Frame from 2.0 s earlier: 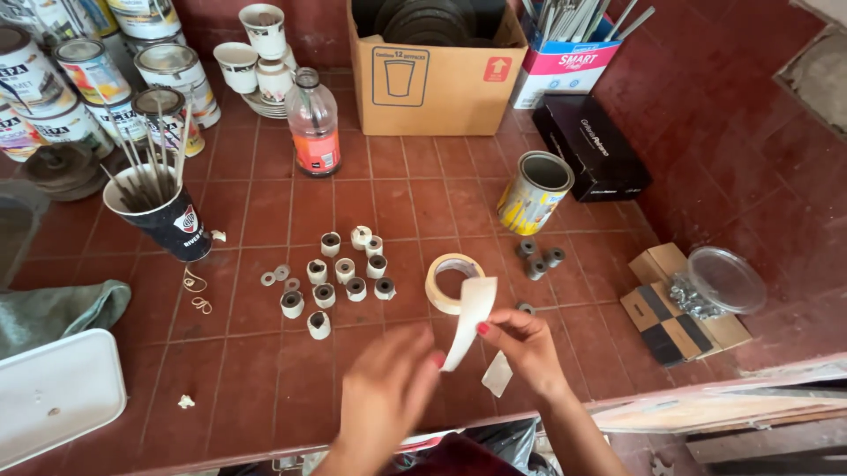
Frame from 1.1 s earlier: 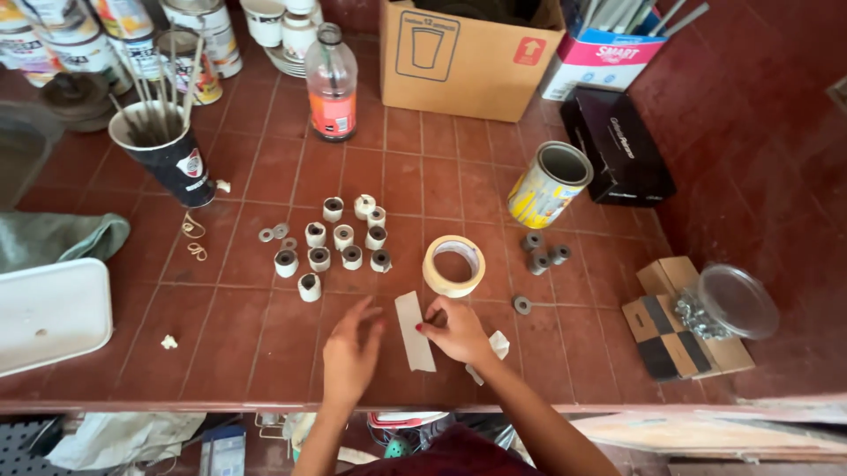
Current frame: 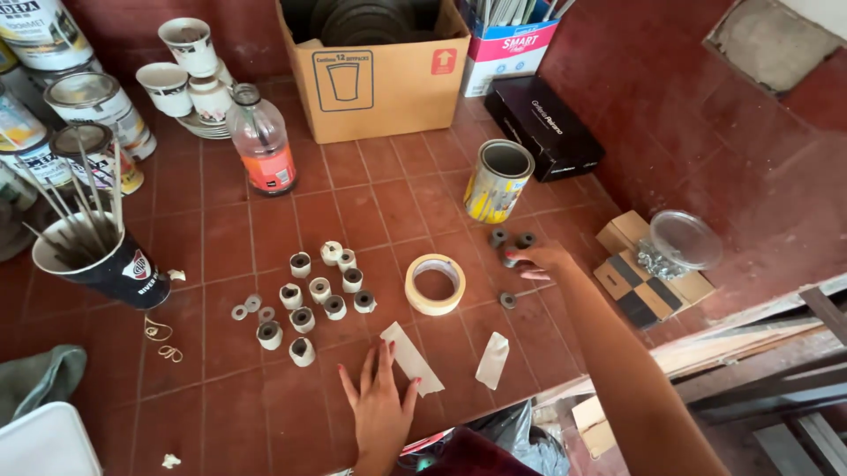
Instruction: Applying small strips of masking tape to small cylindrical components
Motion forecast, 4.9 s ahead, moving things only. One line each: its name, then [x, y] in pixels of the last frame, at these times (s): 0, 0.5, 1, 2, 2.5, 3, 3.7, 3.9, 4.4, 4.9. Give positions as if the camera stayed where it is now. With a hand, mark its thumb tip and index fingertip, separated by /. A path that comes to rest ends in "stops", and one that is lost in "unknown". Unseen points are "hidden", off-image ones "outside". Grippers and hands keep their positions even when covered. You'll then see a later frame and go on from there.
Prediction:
masking tape strip: [412, 358] [403, 361] [392, 360] [401, 352] [397, 349] [410, 359] [409, 360] [410, 362] [413, 359] [397, 348]
stack of metal washers: [510, 257] [508, 259] [402, 367] [406, 364] [412, 364] [411, 368] [408, 363] [410, 364] [413, 361] [392, 353]
left hand: [416, 381]/[383, 343] [417, 377]/[375, 349] [418, 391]/[361, 359] [397, 359]/[370, 339] [402, 361]/[380, 349] [414, 368]/[389, 343] [397, 395]/[418, 361] [394, 380]/[403, 342] [422, 371]/[401, 360] [391, 345]/[390, 349]
right hand: [504, 252]/[518, 252] [497, 264]/[516, 261] [402, 377]/[410, 357] [404, 379]/[413, 353] [406, 377]/[414, 353] [416, 375]/[434, 316] [417, 361]/[437, 307] [405, 374]/[435, 306] [422, 374]/[437, 309] [428, 387]/[449, 326]

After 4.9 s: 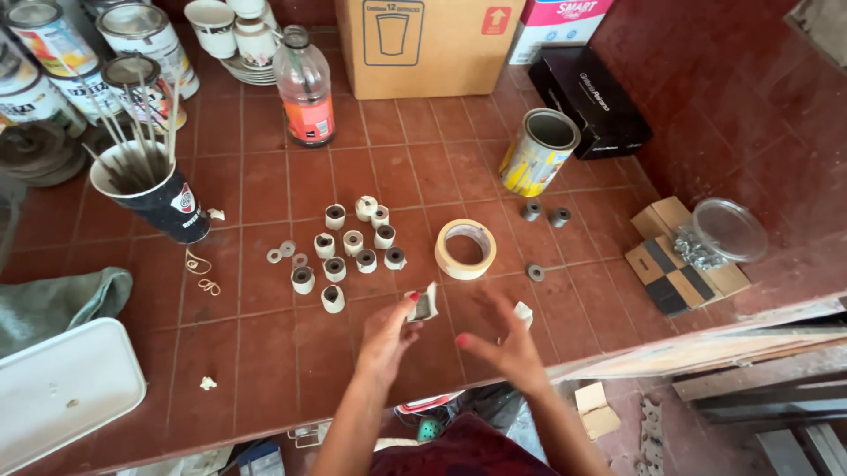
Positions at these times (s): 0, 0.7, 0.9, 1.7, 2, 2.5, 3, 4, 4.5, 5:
masking tape strip: [425, 304] [457, 314] [455, 315] [479, 308] [483, 310] [491, 316] [392, 300] [375, 288] stops
stack of metal washers: [421, 307] [455, 315] [455, 315] [478, 307] [482, 311] [494, 316] [392, 299] [375, 284] stops
roll of masking tape: [464, 249] [464, 249] [464, 249] [464, 249] [464, 249] [464, 249] [464, 249] [464, 247] [474, 267] [527, 291]
left hand: [420, 300]/[416, 305] [448, 308]/[447, 317] [455, 308]/[449, 324] [469, 313]/[471, 303] [483, 317]/[483, 296] [482, 319]/[484, 305] [408, 307]/[361, 290] [426, 297]/[414, 290] [465, 289]/[455, 279] [472, 289]/[472, 291]
right hand: [454, 343]/[479, 287] [441, 334]/[455, 294] [450, 331]/[468, 291] [482, 319]/[491, 290] [504, 322]/[489, 310] [496, 333]/[500, 294] [479, 310]/[487, 277] [486, 288]/[473, 254] [477, 302]/[479, 287] [525, 313]/[521, 269]

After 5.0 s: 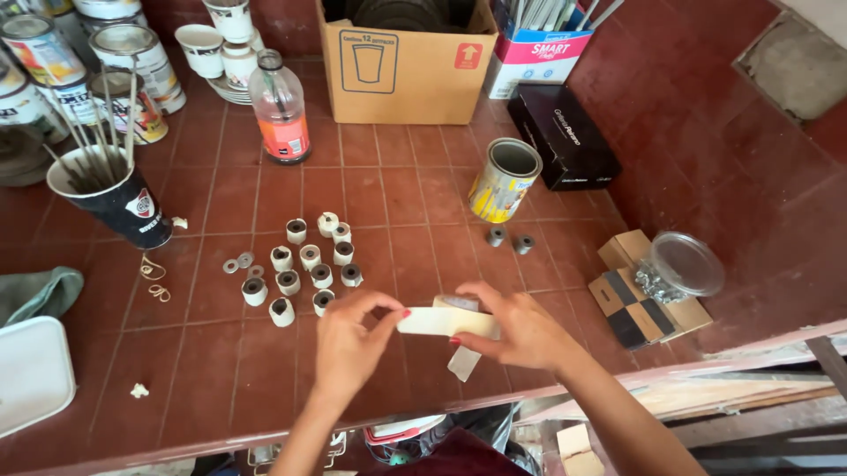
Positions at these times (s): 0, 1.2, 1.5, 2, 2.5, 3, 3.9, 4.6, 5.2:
roll of masking tape: [463, 317] [474, 318] [474, 329] [466, 308] [435, 247] stops
masking tape strip: [423, 320] [448, 323] [454, 336] [410, 389] [349, 314] [350, 352] [380, 341] [381, 326] [368, 330]
left hand: [404, 311]/[403, 313] [459, 333]/[451, 311] [455, 330]/[449, 332] [426, 323]/[431, 326] [321, 293]/[359, 289] [387, 426]/[381, 389] [367, 332]/[380, 328] [370, 323]/[378, 323] [357, 328]/[365, 326]
right hand: [458, 339]/[458, 294] [472, 323]/[465, 320] [468, 327]/[464, 330] [451, 290]/[442, 287] [414, 266]/[418, 264] [370, 343]/[370, 347] [386, 342]/[388, 341] [524, 236]/[528, 235] [514, 249]/[524, 245]

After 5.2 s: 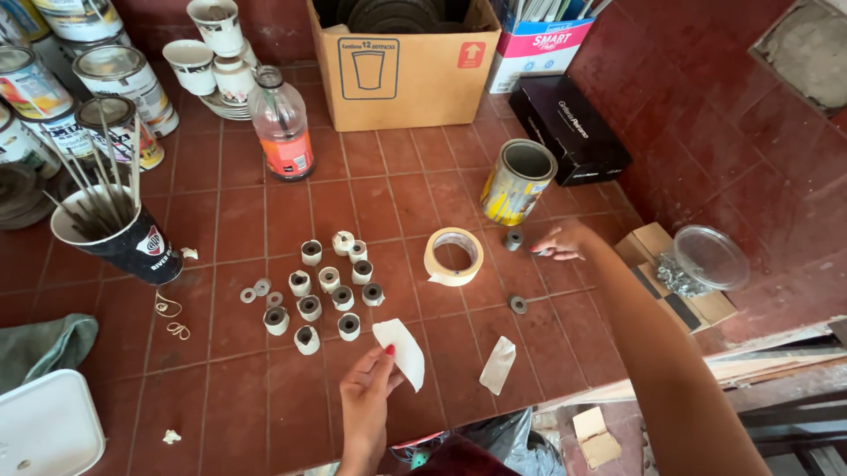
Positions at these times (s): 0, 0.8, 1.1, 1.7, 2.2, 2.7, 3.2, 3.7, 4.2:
masking tape strip: [401, 352] [375, 334] [407, 338] [396, 345] [407, 350] [404, 360] [419, 372] [412, 371] [429, 375]
stack of metal washers: [543, 249] [443, 353] [443, 356] [433, 356] [423, 358] [415, 361] [417, 369] [416, 369] [427, 375]
left hand: [390, 351]/[397, 347] [355, 346]/[414, 336] [372, 369]/[422, 338] [385, 350]/[398, 332] [393, 359]/[406, 344] [421, 363]/[413, 344] [400, 360]/[392, 343] [397, 375]/[383, 350] [411, 391]/[412, 359]
right hand: [531, 250]/[540, 245] [444, 365]/[444, 344] [443, 367]/[441, 343] [433, 365]/[445, 345] [422, 368]/[430, 348] [419, 376]/[420, 344] [421, 379]/[419, 354] [417, 381]/[416, 355] [415, 380]/[432, 324]

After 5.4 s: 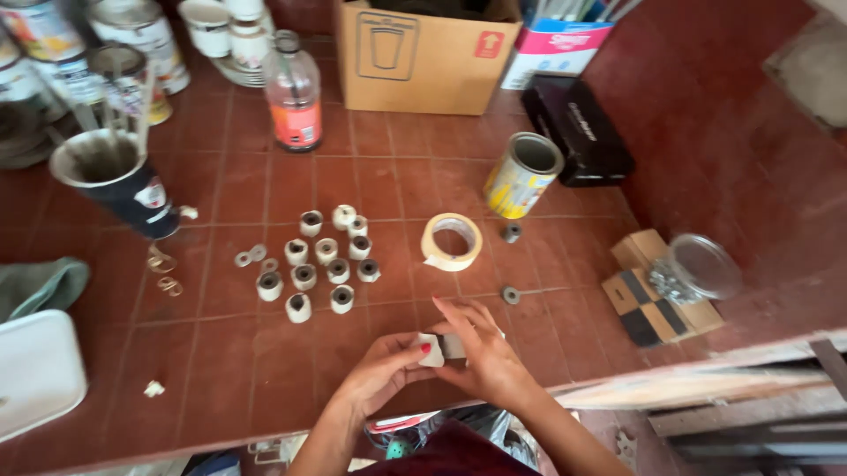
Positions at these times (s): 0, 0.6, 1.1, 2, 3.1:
masking tape strip: [438, 349] [537, 386] outside outside hidden
stack of metal washers: [434, 350] [529, 380] outside outside hidden
left hand: [429, 350]/[440, 341] [520, 386]/[540, 380] outside outside unknown
right hand: [431, 361]/[439, 301] [522, 396]/[552, 362] outside unknown

